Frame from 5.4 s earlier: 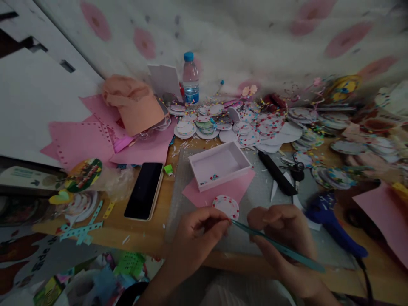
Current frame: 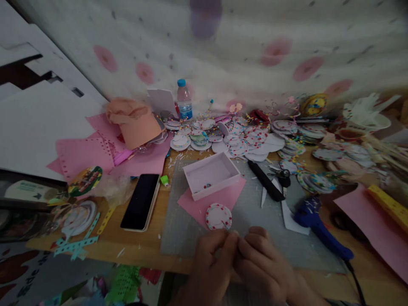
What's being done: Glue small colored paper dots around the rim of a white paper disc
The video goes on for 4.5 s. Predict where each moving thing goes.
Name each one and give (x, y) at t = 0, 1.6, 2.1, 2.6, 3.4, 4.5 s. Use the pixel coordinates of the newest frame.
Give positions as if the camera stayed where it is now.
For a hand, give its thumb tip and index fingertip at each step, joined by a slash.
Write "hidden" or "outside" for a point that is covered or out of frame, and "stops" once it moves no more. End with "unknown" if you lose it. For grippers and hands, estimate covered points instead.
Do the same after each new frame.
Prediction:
teal tweezers: hidden (191, 203) (190, 221) (197, 223) (204, 219) (204, 219)
blue hot glue gun: (319, 228) (318, 226) (336, 229) (304, 223) (254, 214) (253, 215)
left hand: (235, 232)/(229, 260) (192, 190)/(194, 204) (196, 207)/(192, 225) (207, 214)/(198, 228) (212, 218)/(201, 231) (212, 218)/(201, 231)
right hand: (244, 259)/(233, 267) (321, 240)/(331, 232) (340, 243)/(342, 231) unknown

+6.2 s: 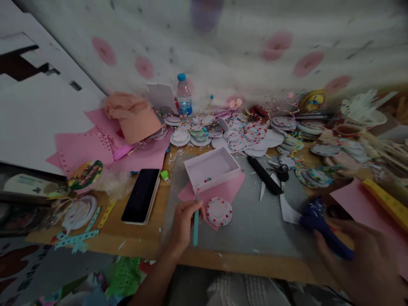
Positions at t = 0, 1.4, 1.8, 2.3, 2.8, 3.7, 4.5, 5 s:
teal tweezers: (196, 219) (239, 203) (236, 205) (237, 205) (236, 206) (244, 202) (239, 207) (240, 208)
left hand: (203, 201)/(204, 220) (216, 211)/(216, 219) stops
right hand: (308, 232)/(323, 222) (237, 197)/(244, 202) (234, 199)/(241, 204) (234, 199)/(243, 205) (233, 201)/(241, 206) (245, 198)/(241, 197) (230, 203)/(237, 204) (230, 204)/(238, 206)

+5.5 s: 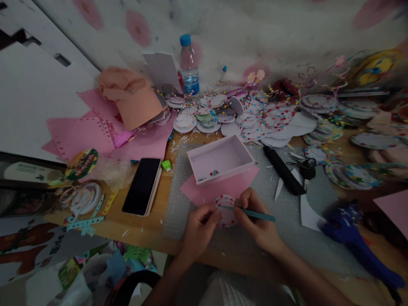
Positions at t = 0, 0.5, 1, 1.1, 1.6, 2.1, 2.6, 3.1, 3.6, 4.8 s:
teal tweezers: (248, 212) (265, 205) (287, 194) (297, 200) (289, 196) (244, 175) (242, 175) (239, 177) stops
shallow white box: (221, 160) (221, 160) (220, 162) (221, 161) (227, 167) stops
left hand: (220, 212)/(221, 219) (219, 207)/(220, 218) (201, 186)/(203, 181) (201, 186)/(203, 184) (198, 189)/(205, 187) stops
right hand: (236, 206)/(245, 211) (248, 197)/(259, 201) (278, 184)/(280, 181) (284, 189)/(286, 186) (272, 194)/(278, 188) (235, 177)/(243, 177) (233, 174)/(240, 174) (231, 176)/(237, 177) (230, 177)/(234, 179) (232, 176)/(234, 180)

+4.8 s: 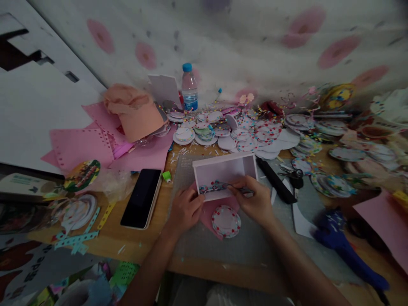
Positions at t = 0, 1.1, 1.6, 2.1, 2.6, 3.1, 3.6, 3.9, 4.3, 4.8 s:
teal tweezers: (237, 188) (244, 189) (254, 180) (278, 246) (285, 254) (274, 252) (278, 252) (281, 252) (243, 257) (229, 257)
left hand: (202, 201)/(206, 198) (201, 201)/(206, 198) (199, 197)/(201, 185) (227, 228)/(233, 228) (229, 239)/(239, 247) (221, 240)/(231, 247) (226, 242)/(237, 251) (231, 243)/(240, 251) (237, 239)/(245, 262) (225, 235)/(234, 254)
right hand: (231, 186)/(233, 190) (237, 186)/(242, 191) (246, 178)/(256, 182) (261, 239)/(282, 252) (273, 249)/(291, 255) (264, 248)/(281, 255) (268, 249)/(286, 257) (269, 248)/(288, 254) (251, 269)/(244, 259) (235, 275)/(229, 280)

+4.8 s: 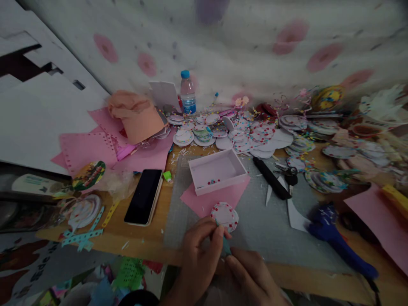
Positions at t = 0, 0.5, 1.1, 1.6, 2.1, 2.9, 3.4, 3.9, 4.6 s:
teal tweezers: (225, 247) (212, 252) (196, 263) (205, 262) (218, 254) (220, 256) (219, 252) (212, 254) (247, 224)
blue hot glue gun: (334, 235) (334, 235) (333, 236) (322, 244) (302, 259) (297, 256) (315, 232) (334, 238) (333, 236)
left hand: (221, 225)/(229, 243) (208, 227)/(212, 245) (202, 233)/(201, 255) (211, 232)/(208, 256) (224, 249)/(212, 266) (224, 252)/(214, 269) (222, 249)/(216, 273) (208, 219)/(214, 238) (222, 220)/(225, 243)
right hand: (231, 263)/(226, 269) (221, 261)/(216, 275) (334, 246)/(339, 240) unknown

